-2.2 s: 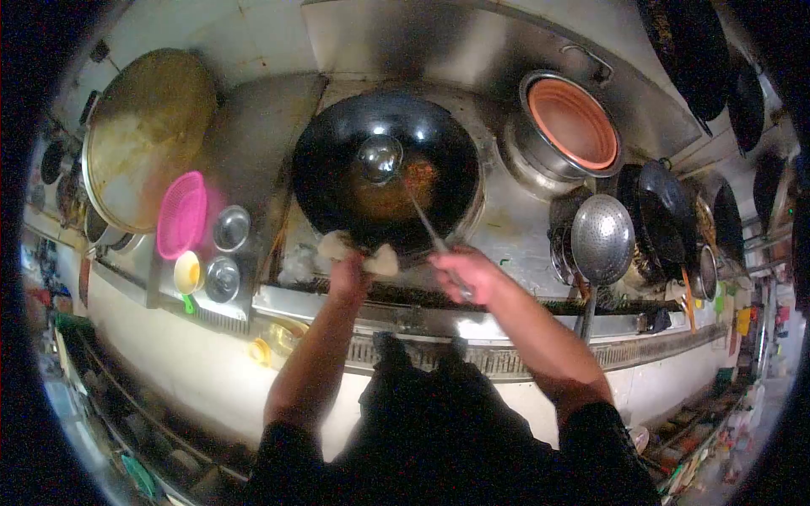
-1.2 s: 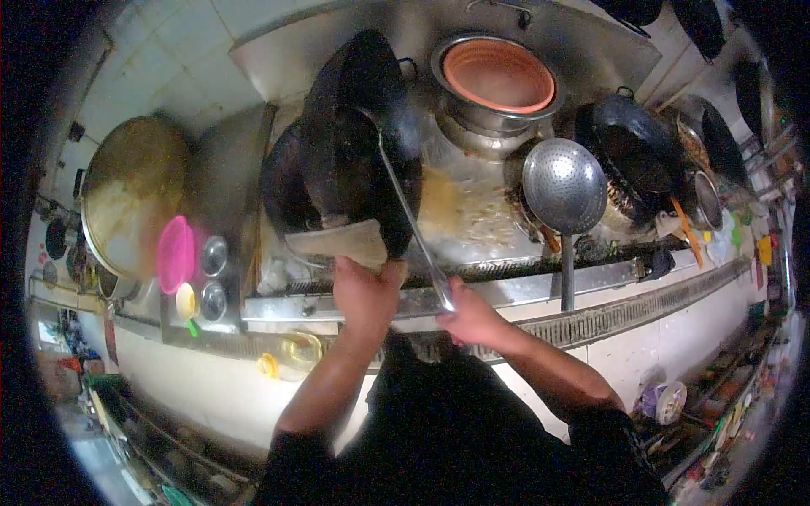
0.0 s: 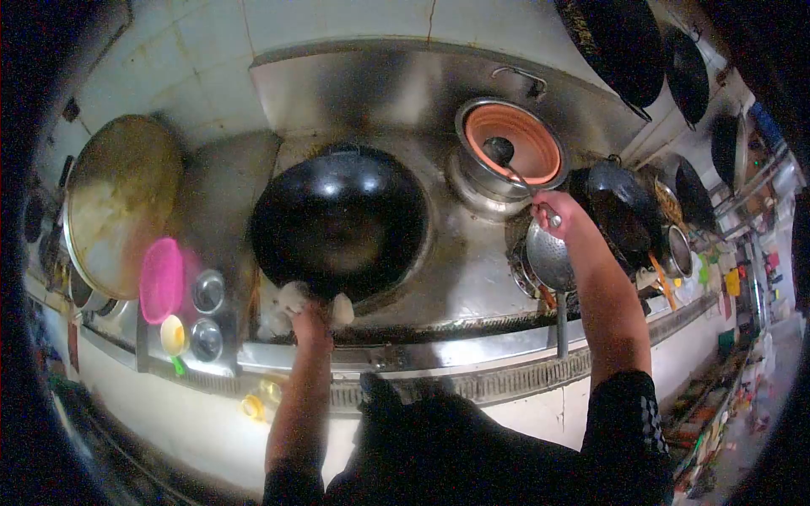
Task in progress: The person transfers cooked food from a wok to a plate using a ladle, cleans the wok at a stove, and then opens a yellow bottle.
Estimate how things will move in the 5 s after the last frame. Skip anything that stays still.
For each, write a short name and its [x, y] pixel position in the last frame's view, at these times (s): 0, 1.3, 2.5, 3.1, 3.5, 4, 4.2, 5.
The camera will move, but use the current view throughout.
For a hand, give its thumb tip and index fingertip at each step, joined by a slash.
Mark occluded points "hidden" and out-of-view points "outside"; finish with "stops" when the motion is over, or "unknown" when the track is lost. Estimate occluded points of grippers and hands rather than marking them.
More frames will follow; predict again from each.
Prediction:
long-handled steel ladle: [521, 181] [362, 279] [494, 295] [508, 289] stops
beige cloth: [310, 305] [311, 300] [318, 289] stops
left hand: [313, 302]/[309, 301] [294, 302]/[299, 296] [384, 378]/[367, 364] [389, 353]/[392, 353] [384, 352]/[389, 351] [390, 354]/[392, 353] stops
right hand: [534, 198]/[538, 204] [388, 316]/[383, 323] [500, 372]/[507, 354] [474, 347]/[472, 344] [469, 346]/[467, 341] [470, 344]/[467, 340] [467, 349]/[469, 340] [465, 354]/[469, 342]

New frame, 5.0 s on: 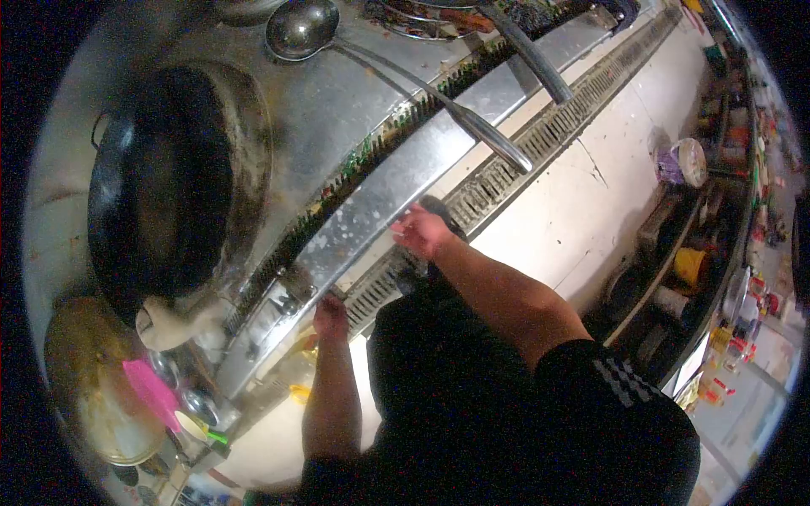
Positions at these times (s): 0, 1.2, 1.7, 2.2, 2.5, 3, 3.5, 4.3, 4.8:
large black wok: [159, 196] [159, 196] [161, 210] [162, 205] [162, 210] [167, 211] [178, 213] stops
beige cloth: [171, 324] [171, 324] [176, 342] [176, 335] [180, 337] [184, 340] [203, 336] [196, 339] [195, 339]
large perforated steel skimmer: [491, 15] [491, 15] [491, 15] outside outside outside [343, 49] stops
brown wooden wok brush: [453, 18] [453, 18] [453, 18] [439, 7] [428, 0] outside [106, 276] [111, 225] [108, 234]
left hand: [317, 294]/[323, 294] [334, 313]/[338, 315] [120, 371]/[127, 365] [118, 360]/[122, 342] [119, 366]/[123, 344] [125, 361]/[130, 343] [147, 386]/[151, 379] [145, 382]/[144, 367] [147, 382]/[146, 367]
right hand: [402, 226]/[400, 197] [450, 193]/[443, 185] [513, 193]/[505, 125] outside outside outside [72, 306]/[74, 278] [96, 260]/[98, 248] [97, 267]/[100, 255]

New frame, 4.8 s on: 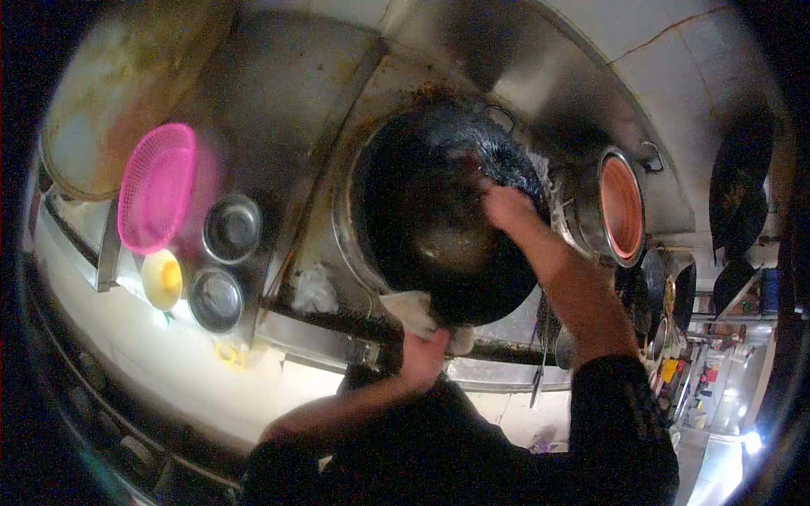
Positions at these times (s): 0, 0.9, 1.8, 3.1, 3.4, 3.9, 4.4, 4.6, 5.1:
large black wok: [454, 215] [451, 218] [449, 214] [456, 211] [467, 223] [544, 230] [566, 245] [553, 242] [473, 211]
beige cloth: [418, 316] [415, 318] [416, 317] [414, 308] [434, 331] [503, 361] [531, 367] [514, 366] [426, 310]
brown wooden wok brush: [477, 177] [465, 182] [463, 261] [442, 234] [562, 268] [595, 241] [590, 258] [589, 252] [514, 316]
left hand: [440, 332]/[430, 312] [442, 335]/[432, 314] [446, 337]/[435, 314] [460, 342]/[445, 318] [492, 372]/[483, 352] [571, 397]/[564, 379] [576, 403]/[588, 386] [565, 401]/[566, 385] [476, 340]/[464, 328]
right hand: [488, 204]/[487, 196] [478, 203]/[474, 189] [492, 281]/[480, 268] [468, 277]/[460, 264] [597, 321]/[592, 299] [623, 289]/[622, 280] [612, 299]/[613, 297] [612, 298]/[612, 294] [536, 357]/[542, 345]

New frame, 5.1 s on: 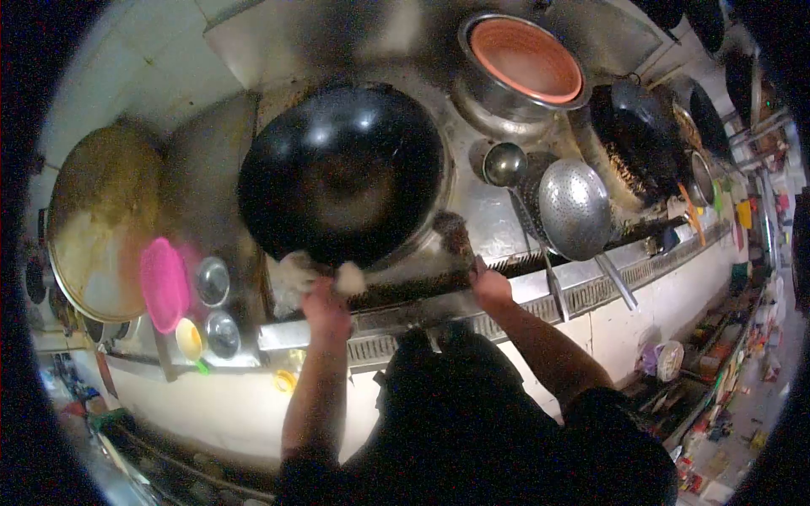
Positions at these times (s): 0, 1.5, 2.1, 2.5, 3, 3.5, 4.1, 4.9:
large black wok: [342, 177] [383, 167] stops
beige cloth: [316, 276] [352, 254] stops
brown wooden wok brush: [459, 243] [476, 253] stops
left hand: [330, 283]/[319, 276] [440, 305]/[443, 307] [429, 306]/[432, 306] [432, 307]/[437, 308] [436, 306]/[438, 311] [433, 306]/[434, 309] [441, 304]/[442, 308] [432, 305]/[435, 308]
right hand: [472, 276]/[481, 260] [537, 293]/[531, 284] [528, 293]/[522, 285] [528, 290]/[522, 282] [526, 290]/[519, 283] [526, 289]/[519, 283] [521, 288]/[515, 281] [517, 287]/[512, 280]

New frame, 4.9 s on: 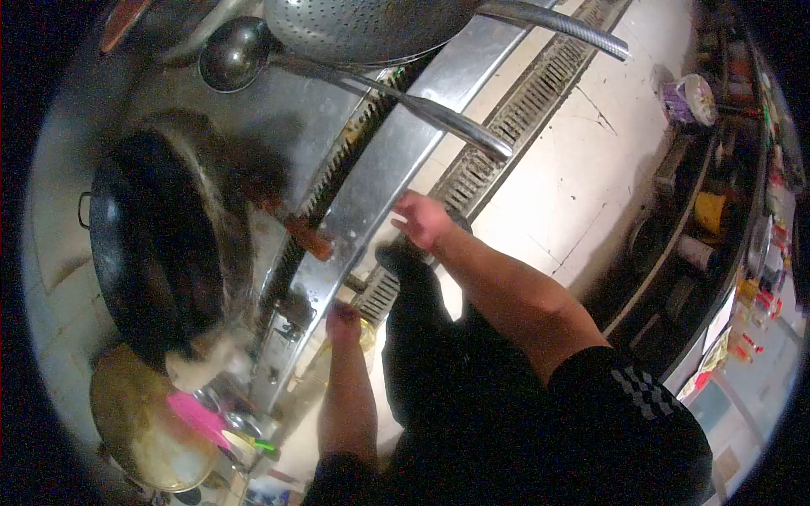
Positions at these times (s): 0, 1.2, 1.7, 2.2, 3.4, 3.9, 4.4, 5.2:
large black wok: [154, 248] [154, 248] [154, 248] [154, 248] [154, 248] [178, 290] [252, 425] [271, 458]
beige cloth: [199, 366] [199, 366] [199, 366] [199, 366] [199, 366] [235, 387] [321, 493] [326, 484]
green-handled knife: [256, 444] [256, 444] [256, 444] [256, 444] [256, 444] [256, 444] [256, 444] [280, 464]
left hand: [330, 303]/[333, 305] [360, 354]/[359, 346] [396, 419]/[403, 413] [572, 448]/[575, 441] [426, 467]/[424, 459] [228, 449]/[231, 437] outside [298, 486]/[303, 487]
right hand: [397, 204]/[395, 190] [427, 273]/[423, 278] [446, 351]/[443, 373] [554, 367]/[553, 355] [556, 359]/[562, 345] [546, 411]/[542, 405] [458, 439]/[457, 433] [433, 452]/[428, 445]

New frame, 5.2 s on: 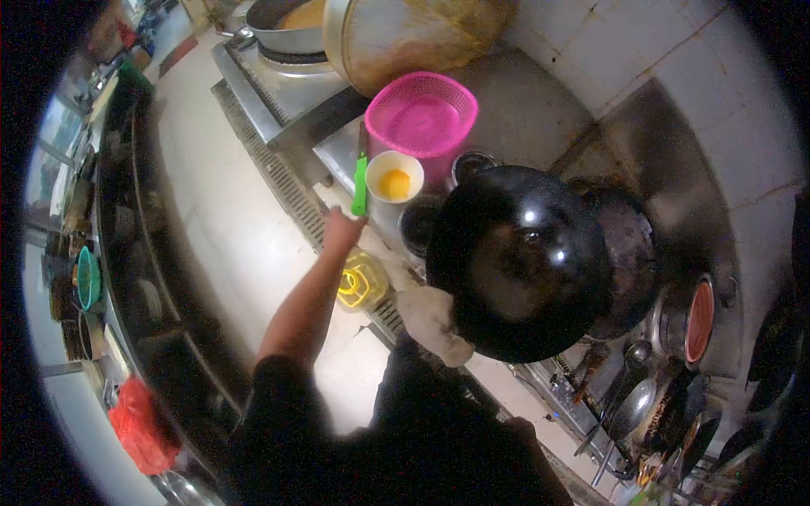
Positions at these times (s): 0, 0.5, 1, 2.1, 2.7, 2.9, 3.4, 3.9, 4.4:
green-handled knife: [361, 171] [337, 191] [646, 406] [659, 340] [669, 409] [649, 419] [552, 473] outside outside
left hand: [367, 221]/[345, 216] [372, 273]/[359, 274] [565, 432]/[559, 423] [505, 383]/[502, 378] [565, 409]/[568, 406] [555, 411]/[558, 409] [465, 405]/[462, 406] [483, 442]/[484, 436] outside
right hand: [503, 430]/[502, 424] [526, 412]/[527, 403] [632, 424]/[634, 419] [659, 366]/[652, 367] [665, 428]/[658, 424] [646, 440]/[639, 436] [556, 494]/[560, 484] outside outside

